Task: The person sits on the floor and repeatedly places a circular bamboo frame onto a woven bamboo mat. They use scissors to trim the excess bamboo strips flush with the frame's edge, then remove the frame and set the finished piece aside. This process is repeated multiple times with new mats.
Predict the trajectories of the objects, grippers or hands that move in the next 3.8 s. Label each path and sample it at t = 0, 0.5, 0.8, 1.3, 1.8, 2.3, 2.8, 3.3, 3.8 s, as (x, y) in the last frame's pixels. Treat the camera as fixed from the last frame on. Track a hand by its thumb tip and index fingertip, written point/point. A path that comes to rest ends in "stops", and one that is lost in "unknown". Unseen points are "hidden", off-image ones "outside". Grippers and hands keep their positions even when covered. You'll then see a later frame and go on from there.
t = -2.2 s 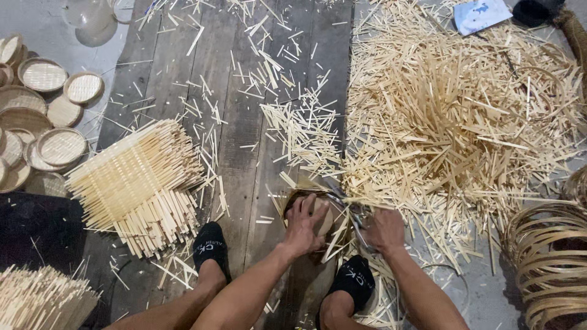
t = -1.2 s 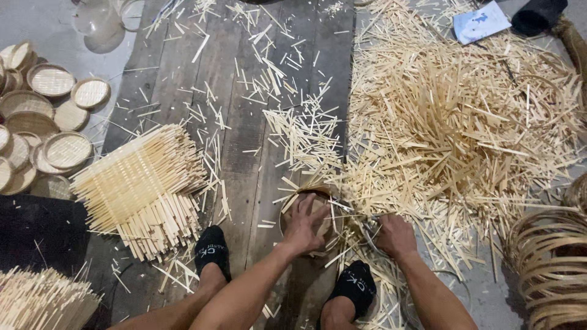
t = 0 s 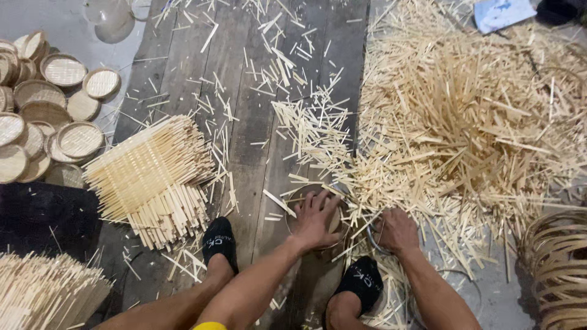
metal scissors: (367, 220) (372, 220) (365, 221) (419, 221) stops
round dark wooden mold: (315, 214) (316, 220) (316, 226) (327, 236) (327, 236) (327, 236) (325, 222) (334, 227) (337, 212)
round woven bamboo tray with rim: (315, 214) (315, 221) (314, 227) (315, 231) (325, 240) (321, 236) (324, 224) (337, 213) (338, 201)
left hand: (335, 239)/(339, 200) (327, 248)/(338, 213) (321, 253)/(340, 224) (318, 205)/(311, 195) (333, 207)/(329, 204) (299, 222)/(294, 220) (308, 241)/(314, 237) (319, 226)/(315, 212) (325, 204)/(329, 199)
right hand: (377, 225)/(387, 219) (381, 231)/(390, 225) (371, 232)/(383, 229) (381, 240)/(387, 228) (349, 227)/(353, 227) (350, 242)/(349, 248) (344, 243)/(340, 247) (350, 225)/(357, 218) (339, 216)/(340, 213)

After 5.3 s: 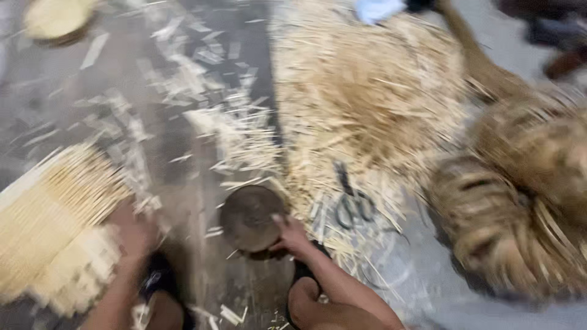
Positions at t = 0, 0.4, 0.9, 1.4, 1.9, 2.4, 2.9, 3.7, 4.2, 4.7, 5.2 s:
square woven bamboo mat: hidden hidden hidden (19, 193) (194, 186) (251, 209) (256, 212) (250, 214) (253, 213) stops
square woven bamboo mat: (50, 220) (83, 201) (83, 206) (22, 189) (216, 175) (258, 203) (111, 190) (48, 227) stops
left hand: (156, 205)/(134, 191) (130, 213)/(101, 217) (104, 215)/(86, 220) (21, 199)/(25, 213) (237, 225)/(241, 215) (206, 210)/(197, 210) (45, 233)/(25, 242) (222, 221)/(215, 216) (256, 250)/(268, 222) (249, 265)/(262, 229) (247, 264)/(260, 229)
right hand: (270, 211)/(278, 213) (272, 228)/(275, 240) (276, 229)/(275, 241) (282, 217)/(277, 230) (311, 202)/(296, 206) (304, 209)/(301, 206) (299, 213)/(298, 202) (290, 211)/(291, 204) (291, 214)/(290, 204) (295, 221)/(299, 215) (381, 236)/(380, 232)

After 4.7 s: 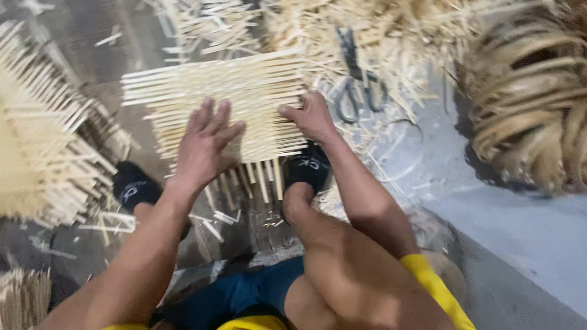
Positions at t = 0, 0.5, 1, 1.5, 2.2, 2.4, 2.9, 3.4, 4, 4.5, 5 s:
thin bamboo hoop: (390, 151) (397, 150) (357, 201) (274, 214) (217, 163) (211, 146) (149, 111) (154, 119) (227, 104) stops
left hand: (234, 166)/(243, 125) (232, 165)/(240, 124) (287, 71)/(299, 102) (194, 81)/(228, 133) (172, 62)/(170, 92) (146, 58)/(161, 86) (94, 63)/(124, 96) (79, 65)/(123, 84) (189, 96)/(186, 98) (189, 98)/(184, 98) (196, 102)/(189, 101)
right hand: (286, 111)/(291, 102) (391, 122)/(391, 118) (324, 129)/(316, 114) (235, 147)/(238, 138) (274, 61)/(268, 92) (292, 56)/(267, 79) (277, 78)/(270, 123) (271, 81)/(275, 118) (278, 78)/(277, 58) (271, 83)/(276, 73) (273, 85)/(281, 76)

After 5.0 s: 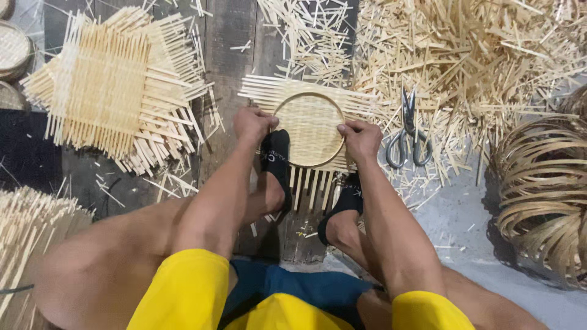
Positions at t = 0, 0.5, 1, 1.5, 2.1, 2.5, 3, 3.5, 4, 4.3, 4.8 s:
metal scissors: (408, 131) (408, 131) (408, 131) (408, 131) (408, 131) (408, 131) (408, 131) (408, 131) (403, 131) (402, 155) (365, 142)
round dark wooden mold: hidden hidden hidden hidden hidden hidden hidden (330, 115) (306, 129) (313, 124) (318, 129)
square woven bamboo mat: (309, 128) (309, 128) (311, 126) (314, 123) (307, 120) (306, 121) (310, 132) (350, 111) (312, 121) (317, 117) (322, 121)
thin bamboo hoop: (308, 129) (309, 131) (315, 135) (315, 133) (308, 133) (307, 132) (309, 136) (339, 108) (306, 129) (313, 124) (318, 129)
left hand: (275, 121)/(269, 118) (275, 123)/(270, 121) (318, 101)/(315, 90) (316, 98)/(316, 100) (316, 92)/(315, 100) (317, 88)/(308, 103) (325, 106)/(311, 87) (336, 122)/(332, 105) (322, 147)/(309, 112) (325, 143)/(319, 105) (335, 143)/(311, 107)
right hand: (340, 127)/(348, 122) (342, 132)/(345, 128) (286, 172)/(296, 137) (294, 153)/(297, 129) (321, 95)/(319, 92) (334, 92)/(338, 101) (330, 95)/(332, 99) (430, 143)/(434, 138) (393, 155)/(414, 143) (387, 174)/(395, 173) (363, 158)/(375, 150)

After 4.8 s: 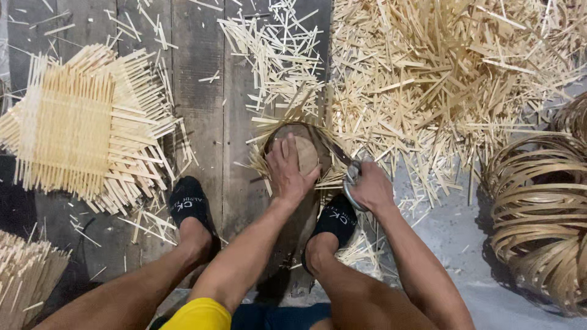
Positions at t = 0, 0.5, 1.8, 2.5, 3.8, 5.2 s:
metal scissors: (349, 165) (348, 160) (349, 159) (348, 160) (345, 158) (368, 208)
round dark wooden mold: (298, 156) (299, 157) (291, 161) (289, 161) (283, 160) (286, 169)
square woven bamboo mat: (295, 154) (297, 157) (290, 161) (286, 160) (283, 160) (287, 169)
thin bamboo hoop: (298, 156) (299, 157) (291, 161) (289, 161) (283, 160) (287, 169)
left hand: (317, 168)/(288, 134) (308, 180)/(306, 139) (316, 172)/(290, 133) (298, 186)/(307, 145) (306, 185)/(299, 139) (285, 198)/(310, 169)
right hand: (348, 181)/(361, 171) (355, 171)/(373, 166) (356, 160)/(368, 159) (357, 161)/(366, 154) (350, 157)/(363, 154) (372, 205)/(379, 204)

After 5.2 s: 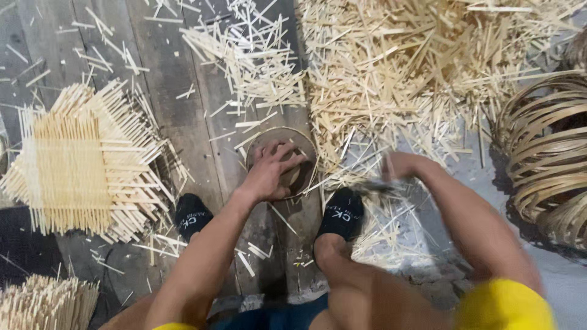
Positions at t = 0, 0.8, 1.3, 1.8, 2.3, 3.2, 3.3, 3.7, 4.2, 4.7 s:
metal scissors: (376, 186) (373, 109) stops
round dark wooden mold: (283, 162) (289, 165) (289, 165) (289, 165) (293, 155) (316, 160) (331, 159) (319, 150) (290, 134) (282, 133)
square woven bamboo mat: (283, 162) (290, 163) (292, 167) (289, 162) (294, 155) (269, 154) (267, 169) hidden hidden hidden
square woven bamboo mat: (64, 172) (64, 172) (64, 172) (64, 172) (64, 172) (64, 172) (64, 172) (64, 172) (47, 156) outside
thin bamboo hoop: (283, 162) (290, 162) (292, 167) (290, 162) (294, 155) (269, 154) (267, 169) hidden hidden hidden
left hand: (286, 192)/(306, 158) (297, 128)/(293, 124) (301, 129)/(295, 124) (262, 151)/(256, 150) (281, 174)/(281, 175) (240, 143)/(237, 148) (239, 175)/(234, 174) (175, 94)/(147, 83) (130, 140)/(126, 126) outside
right hand: (380, 181)/(389, 179) (343, 145)/(352, 135) (319, 152)/(324, 148) (322, 165)/(323, 169) (315, 171)/(318, 180) (338, 164)/(331, 141) (355, 164)/(344, 144) (342, 141)/(326, 136) (333, 131)/(316, 136) (321, 144)/(320, 138)

